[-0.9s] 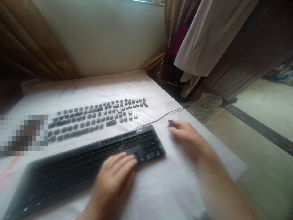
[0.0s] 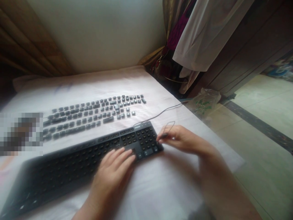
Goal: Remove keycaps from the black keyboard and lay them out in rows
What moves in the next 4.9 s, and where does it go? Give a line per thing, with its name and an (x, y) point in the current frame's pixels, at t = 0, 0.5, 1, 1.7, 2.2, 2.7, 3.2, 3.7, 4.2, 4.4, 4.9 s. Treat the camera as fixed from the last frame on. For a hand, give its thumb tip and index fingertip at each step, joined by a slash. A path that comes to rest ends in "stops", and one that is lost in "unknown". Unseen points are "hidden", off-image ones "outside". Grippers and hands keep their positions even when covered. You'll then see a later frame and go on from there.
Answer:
wire keycap puller with black handle: (164, 134) (163, 136) (157, 139) (164, 140) (167, 139) (176, 134) (168, 135) (141, 162) (140, 161) (155, 134) (173, 130)
long black keycap: (159, 145) (159, 145) (159, 145) (159, 145) (160, 145) (162, 142) (155, 145) (129, 160) (128, 157) (144, 142) hidden
left hand: (128, 165)/(134, 157) (128, 165)/(134, 157) (128, 166)/(134, 157) (127, 165)/(134, 157) (126, 165)/(134, 157) (125, 165)/(134, 158) (126, 166)/(134, 158) (126, 168)/(125, 165) (122, 164)/(123, 168) (123, 166)/(124, 169) (118, 163)/(120, 168)
right hand: (160, 141)/(158, 144) (159, 141)/(158, 146) (156, 143)/(157, 149) (159, 144)/(158, 147) (161, 141)/(158, 143) (166, 136)/(163, 139) (159, 139)/(157, 143) (132, 162)/(125, 163) (131, 159)/(125, 161) (148, 136)/(145, 135) (172, 132)/(172, 130)

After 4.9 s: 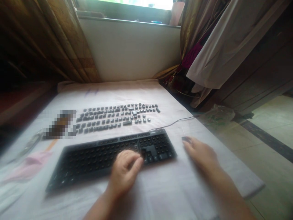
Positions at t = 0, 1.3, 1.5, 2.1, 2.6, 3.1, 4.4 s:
right hand: (185, 142)/(185, 140) (162, 124)/(158, 119) (160, 124)/(156, 119) (158, 125)/(154, 119) (157, 124)/(154, 118) (159, 118)/(158, 118) (157, 123)/(154, 118)

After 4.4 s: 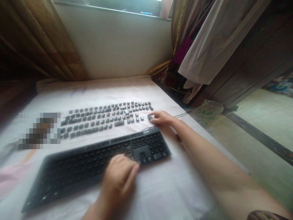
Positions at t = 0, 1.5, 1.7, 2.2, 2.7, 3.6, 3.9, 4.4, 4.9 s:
black keyboard: (101, 166) (101, 166) (101, 166) (101, 166) (101, 166) (121, 159) (135, 153) (140, 152) (140, 152)
wire keycap puller with black handle: (179, 138) (179, 138) (179, 138) (179, 138) (187, 134) (170, 151) (160, 159) (132, 171) (110, 160)
left hand: (135, 167)/(139, 170) (135, 168)/(138, 171) (135, 167)/(138, 171) (137, 168)/(138, 170) (114, 177)/(119, 171) (39, 187)/(53, 172) (66, 178)/(73, 163) (68, 163)/(76, 152) (78, 163)/(82, 151)
right hand: (151, 121)/(147, 116) (153, 120)/(149, 114) (163, 118)/(161, 118) (180, 141)/(179, 134) (182, 139)/(182, 140) (165, 154)/(165, 145) (152, 173)/(153, 154) (119, 187)/(127, 166) (101, 166)/(102, 160)

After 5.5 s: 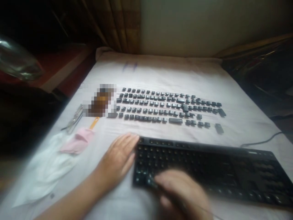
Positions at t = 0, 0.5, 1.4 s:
wire keycap puller with black handle: (179, 202) (160, 202) (146, 188)
right hand: (167, 198)/(163, 186) (151, 196)/(146, 186) (142, 185)/(139, 184)

